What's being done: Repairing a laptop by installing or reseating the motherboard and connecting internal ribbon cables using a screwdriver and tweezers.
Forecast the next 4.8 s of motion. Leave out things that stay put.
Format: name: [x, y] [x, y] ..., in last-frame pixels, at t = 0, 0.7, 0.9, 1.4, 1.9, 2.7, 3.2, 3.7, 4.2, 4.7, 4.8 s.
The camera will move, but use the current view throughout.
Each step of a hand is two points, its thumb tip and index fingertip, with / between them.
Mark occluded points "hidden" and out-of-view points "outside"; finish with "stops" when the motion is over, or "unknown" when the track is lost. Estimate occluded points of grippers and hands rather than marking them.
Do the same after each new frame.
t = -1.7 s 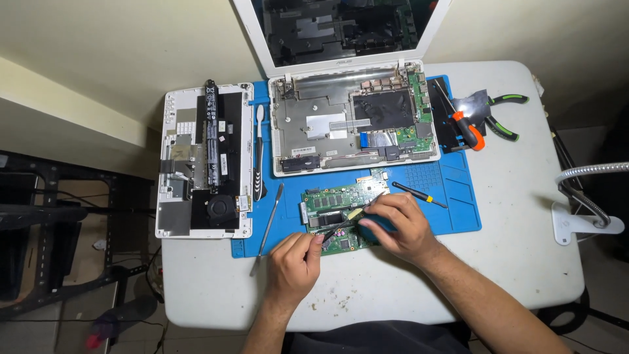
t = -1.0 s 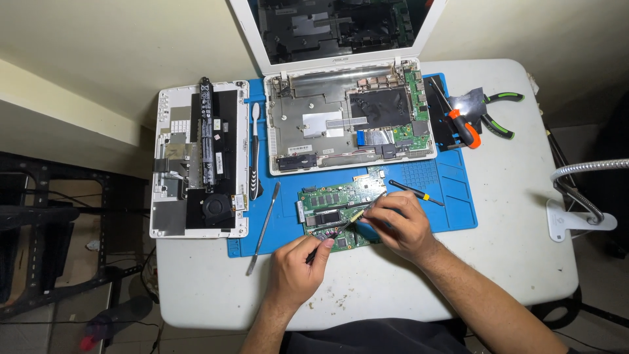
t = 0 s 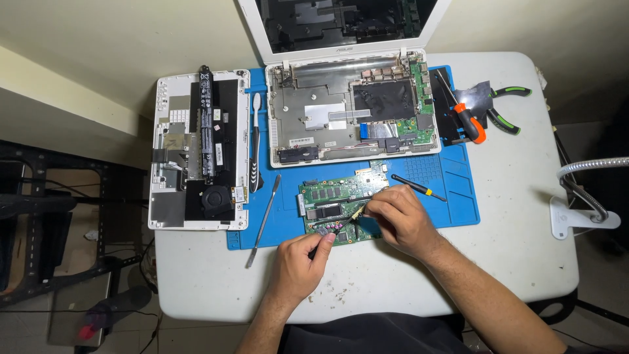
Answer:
long screwdriver with blue cap and taped shaft: [342, 226] [342, 229] [347, 231] [349, 232] [349, 227] [296, 215] [284, 238] [300, 225] [303, 224] [321, 220] [320, 218]
left hand: [332, 238]/[310, 261] [322, 244]/[309, 270] [328, 245]/[318, 272] [331, 244]/[322, 271] [332, 243]/[324, 259] [275, 236]/[275, 217] [270, 244]/[263, 243] [300, 226]/[303, 224] [305, 225]/[308, 223] [328, 223]/[334, 219] [331, 223]/[333, 211]
right hand: [371, 209]/[368, 210] [392, 196]/[396, 187] [397, 196]/[405, 191] [393, 195]/[399, 183] [391, 196]/[393, 175] [367, 207]/[371, 199] [353, 239]/[347, 204] [353, 238]/[347, 207] [351, 238]/[347, 208] [348, 236]/[348, 210] [348, 237]/[349, 212]

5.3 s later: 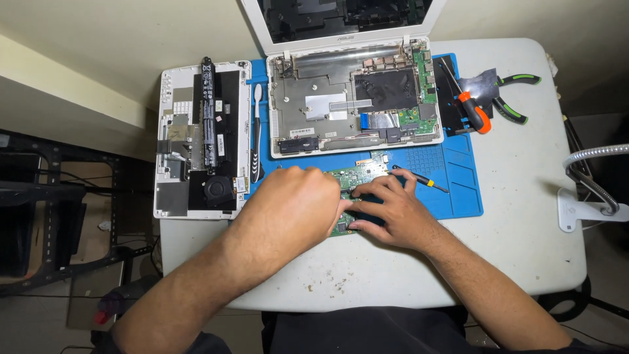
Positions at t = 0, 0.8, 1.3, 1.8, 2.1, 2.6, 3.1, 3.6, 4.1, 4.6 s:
left hand: [348, 208]/[319, 205] [325, 194]/[317, 209] [335, 203]/[325, 210] [331, 202]/[322, 207] [350, 224]/[353, 206] [349, 224]/[349, 210] [352, 218]/[350, 213] [351, 212]/[347, 208] [342, 200]/[337, 207] [339, 197]/[335, 209]
right hand: [350, 228]/[347, 209] [349, 226]/[351, 211] [353, 224]/[356, 213] [350, 225]/[355, 213] [353, 225]/[359, 214] [351, 225]/[360, 214] [354, 225]/[364, 216] [351, 225]/[357, 213] stops

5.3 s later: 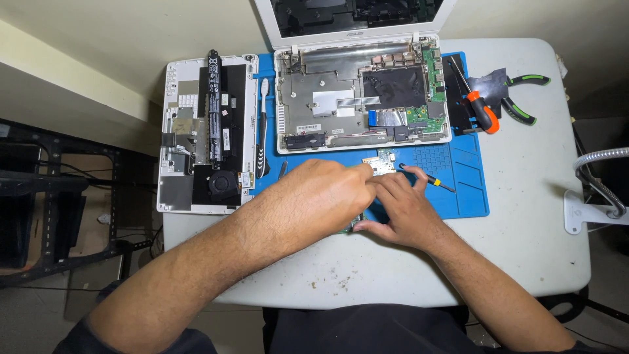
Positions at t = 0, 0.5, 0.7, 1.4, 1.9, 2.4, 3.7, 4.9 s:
long screwdriver with blue cap and taped shaft: hidden hidden hidden hidden [290, 176] [265, 207] [284, 201] [234, 184]
left hand: [350, 186]/[348, 200] [352, 206]/[345, 213] [358, 204]/[351, 212] [363, 210]/[351, 207] [255, 192]/[252, 181] [253, 235]/[266, 226] [277, 225]/[277, 215] [225, 210]/[231, 198]
right hand: [354, 225]/[365, 190] [354, 228]/[367, 189] [355, 225]/[367, 189] [355, 227]/[369, 191] [352, 243]/[353, 183] [345, 239]/[351, 195] [347, 240]/[354, 195] [348, 248]/[355, 206]

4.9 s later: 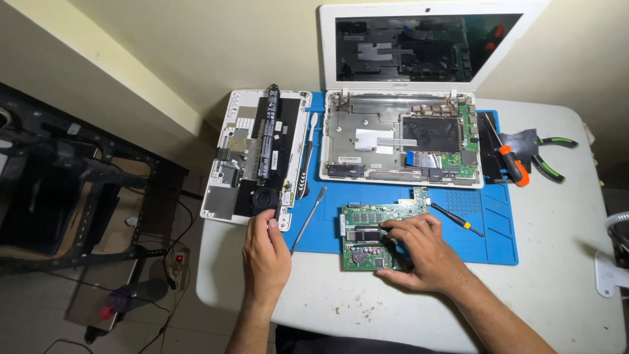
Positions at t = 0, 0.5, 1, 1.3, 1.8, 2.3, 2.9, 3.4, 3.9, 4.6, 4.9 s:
long screwdriver with blue cap and taped shaft: [280, 202] [280, 185] [279, 169] [287, 164] [290, 177] stops
green laptop motherboard: [376, 230] [376, 230] [376, 230] [376, 230] [376, 230] [376, 230] [376, 230] [376, 230] [383, 226] [354, 241] [332, 235]
small black and yellow screwdriver: [457, 219] [457, 219] [457, 219] [457, 219] [448, 213] [504, 210] [533, 213] stops
metal spudger: [307, 223] [307, 223] [307, 223] [307, 223] [307, 223] [307, 223] [317, 208] [316, 206] [354, 221] [340, 246] [314, 245]
left hand: [271, 223]/[275, 214] [225, 212]/[226, 207] [274, 182]/[271, 175] [282, 179]/[278, 171] [324, 219]/[317, 211] [357, 218]/[354, 204] [313, 228]/[306, 213] [297, 231]/[304, 221] [386, 289]/[388, 204] [371, 294]/[342, 215] [347, 286]/[311, 211]
right hand: [378, 277]/[389, 237] [378, 276]/[387, 237] [377, 274]/[385, 235] [376, 275]/[385, 234] [444, 219]/[452, 205] [511, 212]/[505, 207] [435, 203]/[441, 184] [450, 187]/[429, 176] [423, 182]/[422, 183] stops

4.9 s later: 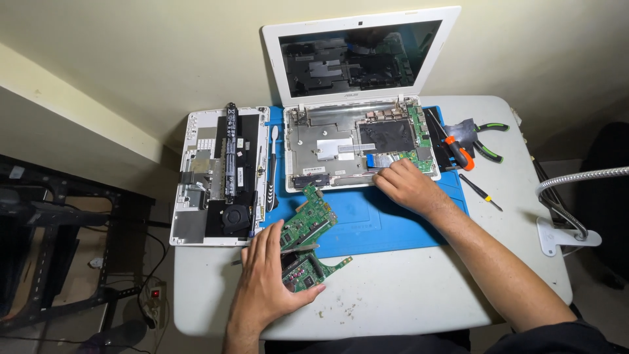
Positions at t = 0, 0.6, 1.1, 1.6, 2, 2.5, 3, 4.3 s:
green laptop motherboard: [306, 241] [298, 240] [289, 241] [286, 241] [289, 240] [312, 236] [371, 276] [361, 278]
open white laptop with exposed chassis: [359, 144] [357, 142] [359, 153] [362, 176] [361, 188] stops
metal spudger: [285, 253] [278, 257] [270, 263] [267, 262] [269, 260] [290, 252] [348, 279] [333, 278]
silver ribbon cable with blue tip: [381, 160] hidden hidden hidden hidden hidden [382, 214] [380, 215]
left hand: [325, 287]/[280, 221] [319, 285]/[273, 225] [312, 291]/[262, 229] [309, 292]/[260, 228] [311, 289]/[264, 226] [331, 283]/[293, 218] [376, 320]/[368, 250] [358, 290]/[340, 266]
right hand: [383, 173]/[381, 179] [371, 172]/[344, 156] [371, 182]/[346, 168] [371, 206]/[349, 193] [366, 219]/[349, 205] [367, 236]/[361, 202] [391, 204]/[384, 190] [380, 214]/[376, 206]

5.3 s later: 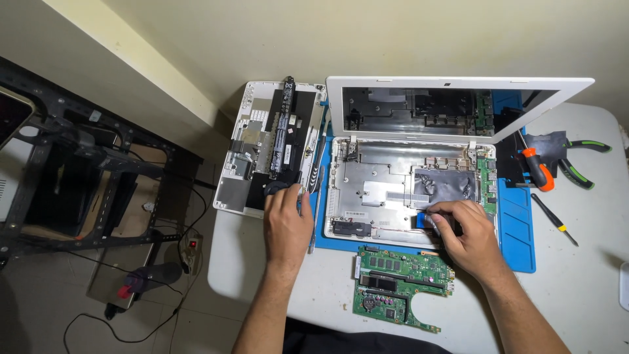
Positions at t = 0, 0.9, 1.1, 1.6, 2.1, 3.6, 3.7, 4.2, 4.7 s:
metal spudger: [313, 234] [345, 200] [345, 200] [345, 200] [345, 200] [345, 200] [345, 200] hidden hidden
black and white toothbrush: [319, 151] [326, 155] [326, 155] [311, 162] [339, 209] [359, 243] [337, 214] [323, 158] [328, 169]
silver ribbon cable with blue tip: [429, 220] [429, 221] [432, 220] [456, 217] [462, 216] [468, 216] [466, 216] stops
left hand: [305, 194]/[300, 186] [318, 178]/[315, 172] [321, 175]/[314, 173] [286, 192]/[288, 183] [331, 215]/[326, 218] [341, 242]/[324, 257] [322, 222]/[315, 238] [315, 179]/[314, 169] [383, 256]/[387, 221]
right hand: [433, 214]/[430, 210] [416, 232]/[423, 209] [415, 235]/[424, 210] [445, 215]/[441, 205] [455, 215]/[454, 199] [457, 209]/[456, 197] [457, 209]/[455, 197] [452, 210]/[454, 197] [450, 209]/[453, 198]

